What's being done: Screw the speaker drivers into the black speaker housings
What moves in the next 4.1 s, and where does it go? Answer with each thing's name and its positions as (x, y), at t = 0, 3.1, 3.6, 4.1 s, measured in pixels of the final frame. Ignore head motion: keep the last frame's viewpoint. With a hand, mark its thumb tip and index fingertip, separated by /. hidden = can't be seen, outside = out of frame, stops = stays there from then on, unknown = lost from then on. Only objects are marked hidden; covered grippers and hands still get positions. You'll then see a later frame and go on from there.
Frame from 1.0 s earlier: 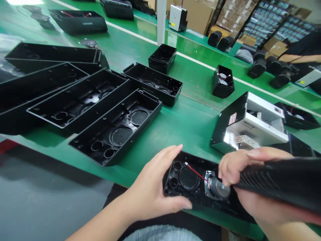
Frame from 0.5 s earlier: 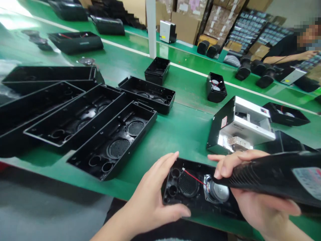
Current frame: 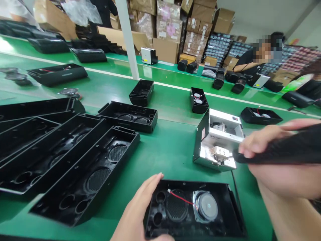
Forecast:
black electric screwdriver: (286, 149) hidden hidden outside
left hand: (166, 231)/(158, 178) outside/(163, 175) outside/(165, 176) outside/(166, 177)

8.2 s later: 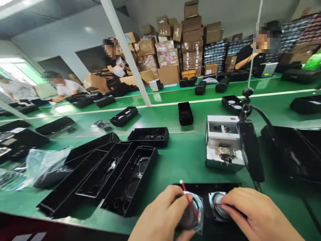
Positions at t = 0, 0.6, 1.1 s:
round speaker driver with red wire: (190, 212) (195, 204) (195, 203)
left hand: (186, 228)/(196, 200) (190, 214)/(195, 201) (191, 221)/(196, 202)

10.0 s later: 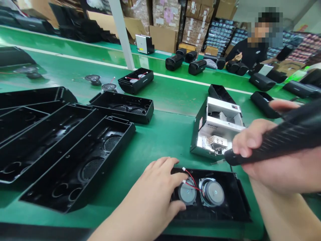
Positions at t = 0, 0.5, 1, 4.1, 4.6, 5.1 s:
black electric screwdriver: hidden (270, 144) (260, 139) (291, 144) (293, 145) (303, 144)
left hand: (181, 204)/(189, 181) (176, 198)/(188, 185) (177, 200)/(188, 184) (174, 188)/(173, 169) (178, 198)/(173, 166) (175, 194)/(171, 163)

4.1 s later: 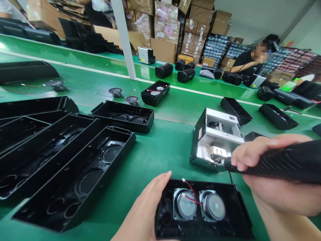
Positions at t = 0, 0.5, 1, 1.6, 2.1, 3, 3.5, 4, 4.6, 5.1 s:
black electric screwdriver: (283, 163) (285, 163) (294, 162) (296, 160) (292, 134) (195, 171) (191, 171) (192, 168) (200, 157) outside
left hand: (175, 202)/(173, 181) (179, 212)/(174, 177) (175, 208)/(171, 174) (172, 211)/(170, 182) (178, 212)/(173, 171) outside/(166, 171) outside/(167, 171) outside/(174, 172) outside/(173, 173) (178, 234)/(167, 173)

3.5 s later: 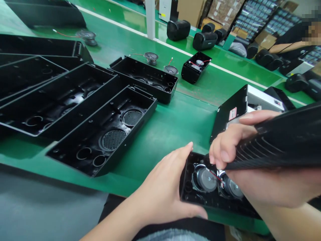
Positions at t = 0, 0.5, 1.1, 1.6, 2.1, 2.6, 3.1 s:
black electric screwdriver: (278, 142) (293, 137) (281, 129) hidden hidden outside hidden
left hand: (209, 225)/(194, 143) (209, 218)/(197, 146) (208, 213)/(198, 147) (191, 199)/(190, 145) (192, 201)/(189, 145) (193, 204)/(188, 144) (207, 222)/(193, 144)

